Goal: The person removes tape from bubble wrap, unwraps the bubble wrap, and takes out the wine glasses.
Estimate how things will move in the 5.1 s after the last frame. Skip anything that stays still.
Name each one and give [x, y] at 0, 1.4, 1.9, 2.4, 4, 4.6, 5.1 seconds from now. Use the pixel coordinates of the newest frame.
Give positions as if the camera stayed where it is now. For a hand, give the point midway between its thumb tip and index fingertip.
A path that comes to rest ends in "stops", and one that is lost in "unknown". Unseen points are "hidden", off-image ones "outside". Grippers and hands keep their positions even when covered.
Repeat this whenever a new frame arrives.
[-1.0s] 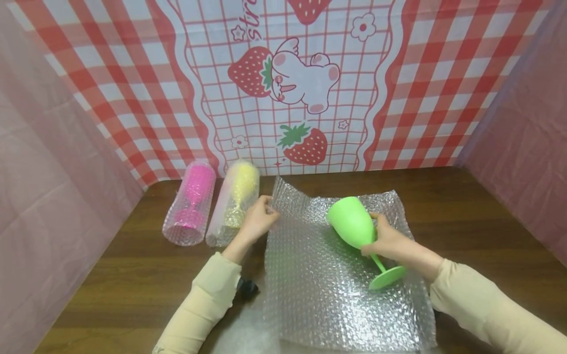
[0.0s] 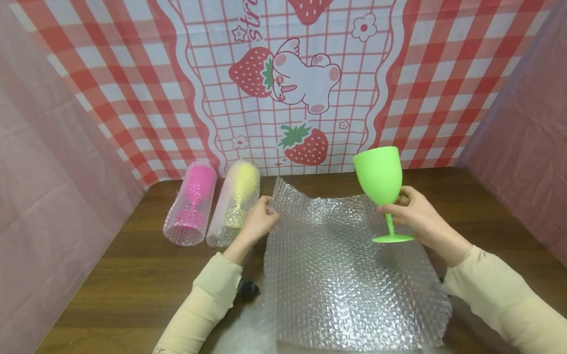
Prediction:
green plastic wine glass: [383, 190] [442, 166] [454, 177] [465, 186] [458, 191] stops
right hand: [389, 197] [437, 180] unknown

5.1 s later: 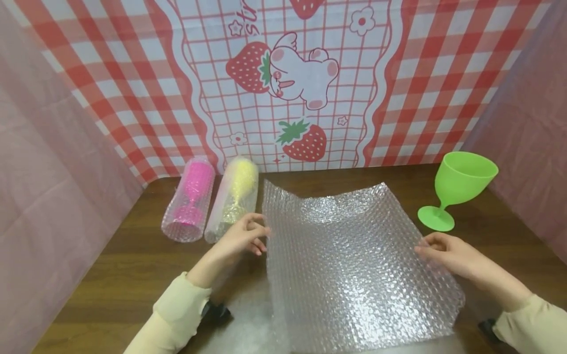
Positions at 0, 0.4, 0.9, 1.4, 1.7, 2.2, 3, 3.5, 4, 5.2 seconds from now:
clear bubble wrap sheet: [352, 265] [352, 265] [354, 261] [348, 233] [348, 220] [351, 214] [358, 214] stops
left hand: [272, 224] [271, 239] [286, 249] [284, 220] [284, 208] [290, 208] [301, 206] [299, 207] [275, 198] [231, 177]
right hand: [421, 246] [419, 249] [417, 239] [410, 214] [408, 205] [412, 200] [419, 200] [424, 198] [418, 194] [300, 184]

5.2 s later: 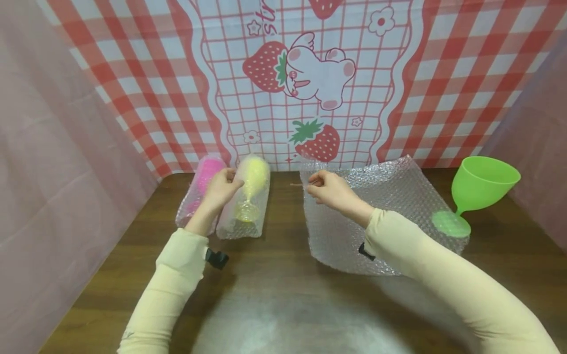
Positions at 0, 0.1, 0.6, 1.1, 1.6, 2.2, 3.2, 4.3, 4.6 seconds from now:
yellow plastic wine glass: [252, 191] [252, 191] [252, 191] [252, 192] [257, 198] [264, 208] [270, 230] [280, 239] [278, 239]
clear bubble wrap sheet: [246, 201] [246, 201] [247, 201] [247, 203] [252, 208] [259, 218] [266, 243] [276, 255] [276, 257]
left hand: [244, 175] [244, 176] [246, 182] [250, 187] [254, 194] [262, 205] [266, 227] [276, 243] [274, 245]
right hand: [312, 184] [306, 185] [284, 187] [276, 194] [275, 199] [277, 210] [279, 234] [290, 219] [290, 216]

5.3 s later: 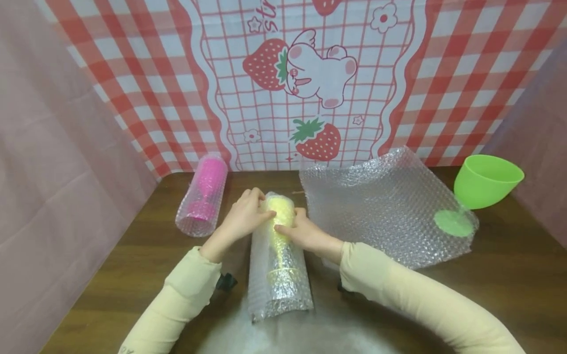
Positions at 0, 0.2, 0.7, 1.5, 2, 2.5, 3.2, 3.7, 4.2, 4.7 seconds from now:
left hand: [276, 206] [274, 206] [275, 203] [278, 203] [276, 203] [275, 202] [275, 201] [266, 196] [260, 197] [258, 192]

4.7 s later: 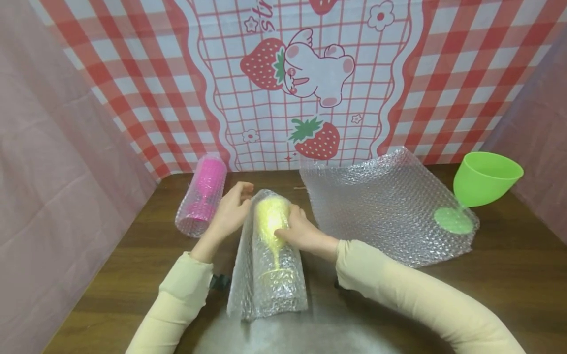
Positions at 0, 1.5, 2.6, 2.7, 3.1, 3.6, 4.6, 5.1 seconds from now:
clear bubble wrap sheet: [268, 257] [275, 263] [269, 260] [268, 259] [268, 254] [267, 251] [260, 255] [256, 252]
left hand: [257, 192] [267, 199] [255, 196] [252, 195] [241, 193] [229, 196] [226, 192] [220, 190]
right hand: [290, 216] [273, 211] [279, 212] [279, 211] [284, 209] [288, 206] [270, 209] [282, 202]

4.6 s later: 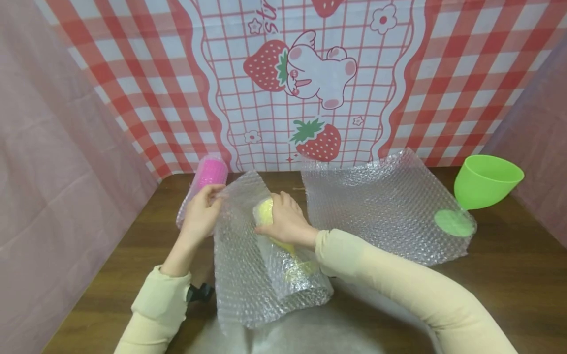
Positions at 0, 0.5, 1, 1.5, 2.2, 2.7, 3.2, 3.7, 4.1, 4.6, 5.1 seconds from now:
clear bubble wrap sheet: [261, 256] [257, 253] [254, 250] [254, 248] [253, 251] [248, 253] [249, 256] [248, 256] [245, 255] [243, 253] [242, 251]
left hand: [228, 192] [222, 190] [214, 190] [209, 190] [208, 192] [211, 193] [216, 191] [211, 195] [207, 194] [202, 194] [197, 194]
right hand: [271, 210] [283, 203] [292, 194] [295, 189] [295, 197] [294, 193] [292, 190] [297, 186] [299, 185] [304, 183] [308, 184]

